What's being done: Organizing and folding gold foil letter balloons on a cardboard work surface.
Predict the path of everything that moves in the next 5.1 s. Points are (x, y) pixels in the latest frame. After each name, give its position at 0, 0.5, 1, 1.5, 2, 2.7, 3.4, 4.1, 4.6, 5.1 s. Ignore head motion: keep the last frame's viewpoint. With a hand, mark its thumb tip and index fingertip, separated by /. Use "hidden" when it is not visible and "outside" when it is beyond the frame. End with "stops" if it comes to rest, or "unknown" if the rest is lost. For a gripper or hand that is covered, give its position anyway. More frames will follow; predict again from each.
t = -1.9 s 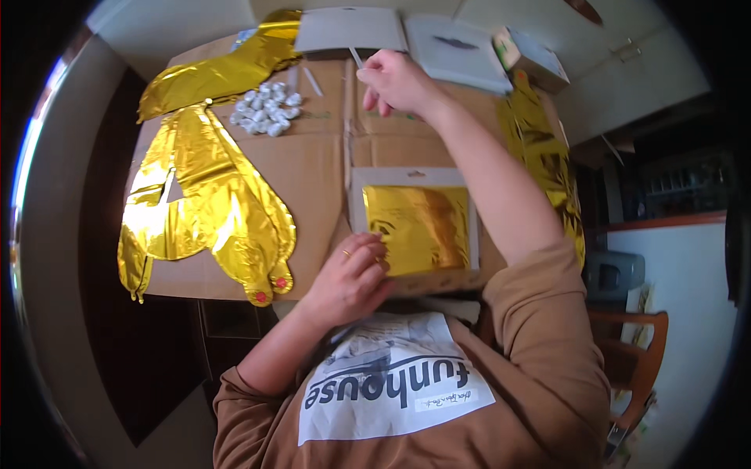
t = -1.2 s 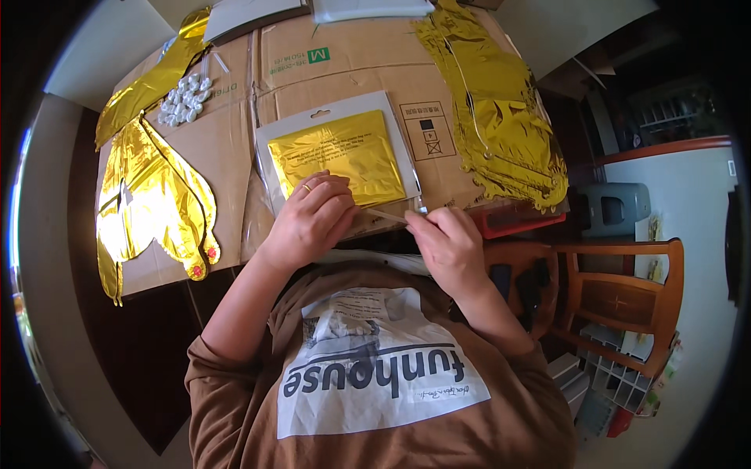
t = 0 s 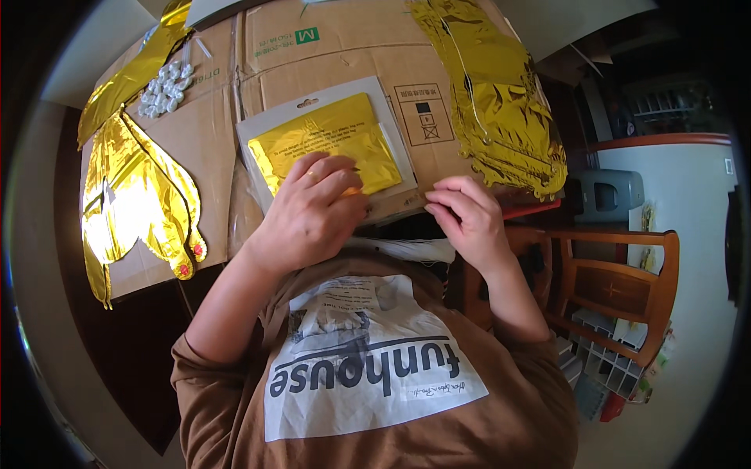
clear plastic package with folded gold balloons: (325, 148) (325, 146) (323, 147) (323, 151) (323, 162) (329, 159) (325, 162) (324, 168) (330, 160) (372, 219)
clear adhesive backing strip: hidden hidden hidden (402, 213) (313, 256) hidden hidden hidden hidden hidden
left hand: (357, 213)/(368, 199) (373, 207)/(398, 190) (375, 206)/(398, 190) (378, 219)/(400, 202) (280, 278)/(283, 273) (191, 297)/(186, 303) (279, 283)/(274, 249) (273, 238)/(260, 228) (349, 228)/(366, 184) (328, 272)/(346, 250)
right hand: (428, 209)/(431, 196) (424, 209)/(428, 204) (423, 207)/(428, 201) (415, 229)/(420, 221) (413, 226)/(413, 209) (420, 234)/(411, 208) (409, 216)/(403, 188) (400, 200)/(420, 188) (404, 201)/(429, 193) (438, 206)/(423, 207)

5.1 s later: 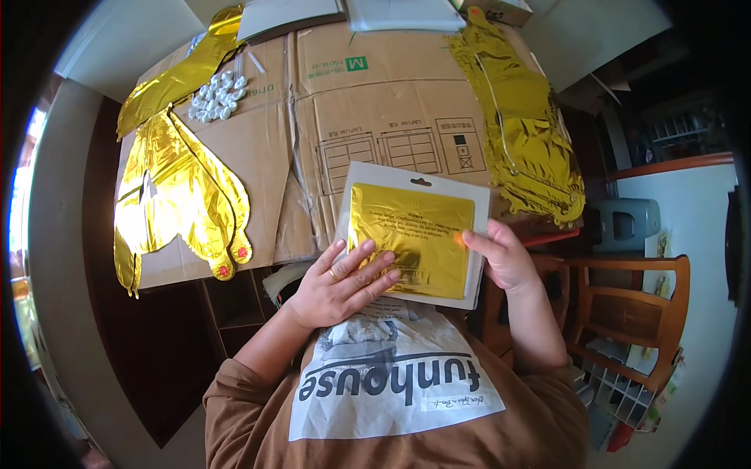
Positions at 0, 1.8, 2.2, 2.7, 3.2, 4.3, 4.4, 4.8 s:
gold foil letter A balloon: (178, 188) (178, 188) (178, 188) (175, 183) (174, 181) (101, 209) (81, 258) (87, 189)
left hand: (368, 282)/(388, 263) (295, 246)/(301, 219) (240, 279)/(224, 254) (232, 271)/(228, 257) (205, 232)/(197, 237) (73, 219)/(75, 223) (48, 283)/(49, 289) (69, 235)/(53, 154)
right hand: (471, 228)/(456, 228) (580, 210)/(585, 215) (511, 175)/(509, 166) (253, 229)/(243, 220) (244, 246)/(225, 234) (199, 200)/(188, 175) (195, 206)/(184, 181) (125, 78)/(150, 42)

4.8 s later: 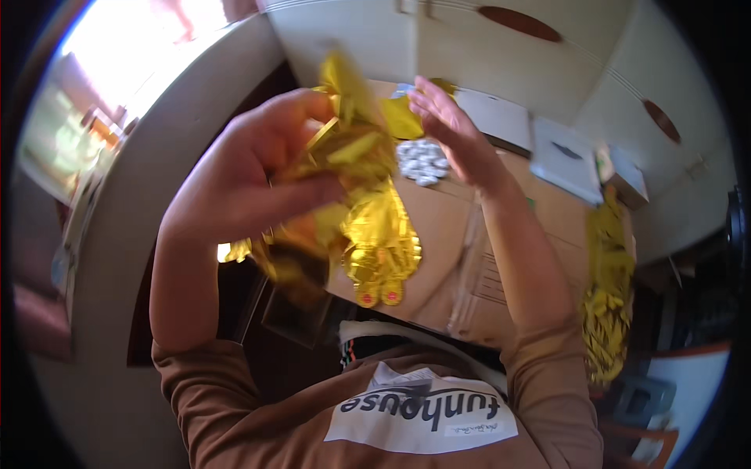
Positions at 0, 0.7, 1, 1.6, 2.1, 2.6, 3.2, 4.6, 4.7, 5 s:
gold foil letter A balloon: (334, 164) (536, 255) (518, 248) (521, 256) (448, 263) stops
wide gold foil letter balloon: (608, 287) (608, 287) (608, 287) (608, 287) (594, 290) (604, 282) hidden (513, 251) (512, 250) (514, 244)
long narrow gold foil letter balloon: (405, 115) (405, 115) (405, 115) (405, 115) (405, 115) (405, 115) (405, 115) (405, 115) (405, 115) (378, 116)
left hand: (326, 196)/(343, 106) (471, 233)/(466, 185) (451, 270)/(454, 212) (478, 259)/(488, 213) (545, 242)/(558, 218) (598, 256)/(602, 238) (589, 251)/(594, 237) (439, 217)/(438, 200) (431, 167)/(426, 157) (432, 121)/(421, 118)
right hand: (423, 113)/(415, 81) (554, 193)/(557, 188) (530, 194)/(535, 184) (548, 232)/(552, 220) (599, 226)/(609, 233) (626, 233)/(623, 231) unknown

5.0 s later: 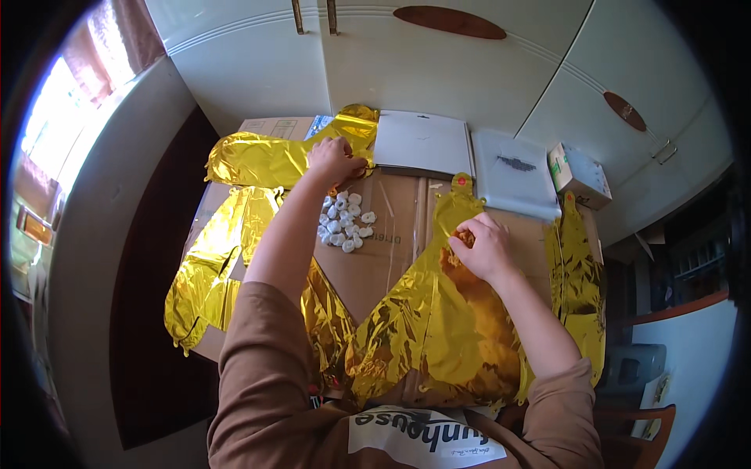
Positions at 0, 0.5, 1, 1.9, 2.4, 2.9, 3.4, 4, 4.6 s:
long narrow gold foil letter balloon: (296, 158) (297, 157) (296, 159) (116, 142) (369, 190) (524, 409) (517, 326) (472, 306) (465, 305)
left hand: (356, 154)/(343, 151) (345, 137)/(339, 141) (355, 152)/(339, 150) (79, 125)/(95, 115) (437, 100)/(422, 114) (429, 286)/(485, 342) (507, 227)/(497, 189) (444, 287)/(451, 257) (445, 287)/(451, 254)
right hand: (454, 239)/(462, 232) (369, 148)/(365, 147) (370, 153)/(368, 151) (369, 163)/(364, 165) (493, 189)/(472, 62) (610, 466)/(619, 461) (552, 431)/(552, 428) (492, 387)/(497, 377) (486, 351)/(491, 334)

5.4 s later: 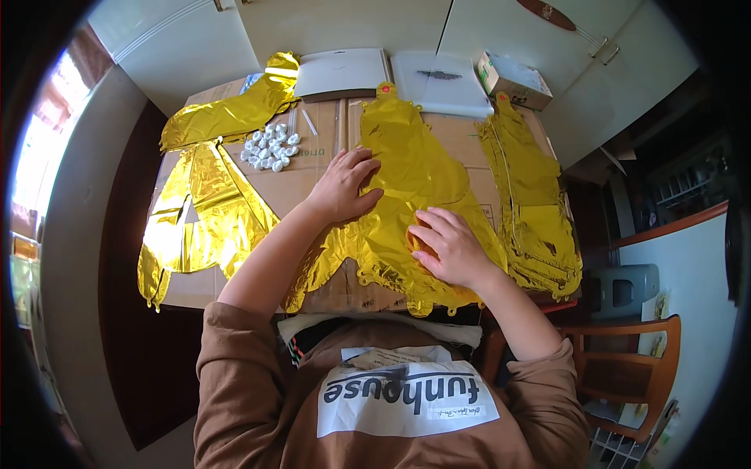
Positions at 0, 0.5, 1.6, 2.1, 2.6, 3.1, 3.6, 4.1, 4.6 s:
gold foil letter A balloon: (338, 246) (356, 253) (384, 245) (392, 239) (394, 217) stops
left hand: (377, 192)/(377, 162) (389, 212)/(397, 187) (384, 220)/(394, 193) (393, 226)/(399, 193) (385, 227)/(399, 196) (389, 230)/(401, 197) (389, 230)/(400, 197) (403, 216)/(413, 196) (425, 252)/(444, 227)
right hand: (417, 254)/(415, 229) (417, 253)/(413, 229) (458, 280)/(450, 293) (477, 277)/(475, 281) (415, 283)/(421, 269) (440, 265)/(442, 241) (433, 266)/(439, 238) (431, 269)/(437, 240) (431, 287)/(437, 252)

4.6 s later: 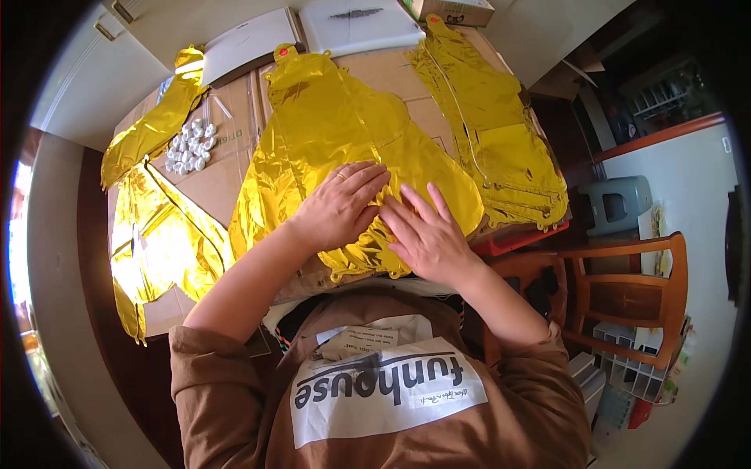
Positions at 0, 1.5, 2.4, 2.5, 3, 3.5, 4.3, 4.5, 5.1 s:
gold foil letter A balloon: (334, 182) (334, 182) (334, 182) (334, 182) (334, 182) (334, 182) (334, 182) (334, 182) (346, 171)
wide gold foil letter balloon: (370, 127) (363, 124) (344, 131) (344, 131) (342, 133) (339, 132) (344, 136) (342, 138) (347, 132)
long narrow gold foil letter balloon: (340, 158) (331, 151) (329, 150) (328, 150) (328, 151) (332, 155) (336, 159) (337, 158) (342, 158)
right hand: (393, 245)/(387, 205) (385, 110)/(398, 103) (369, 140)/(358, 124) (368, 140)/(357, 125) (367, 143)/(354, 126) (366, 145)/(353, 130) (395, 160)/(374, 152) (388, 168)/(366, 158) (384, 160)/(369, 152)

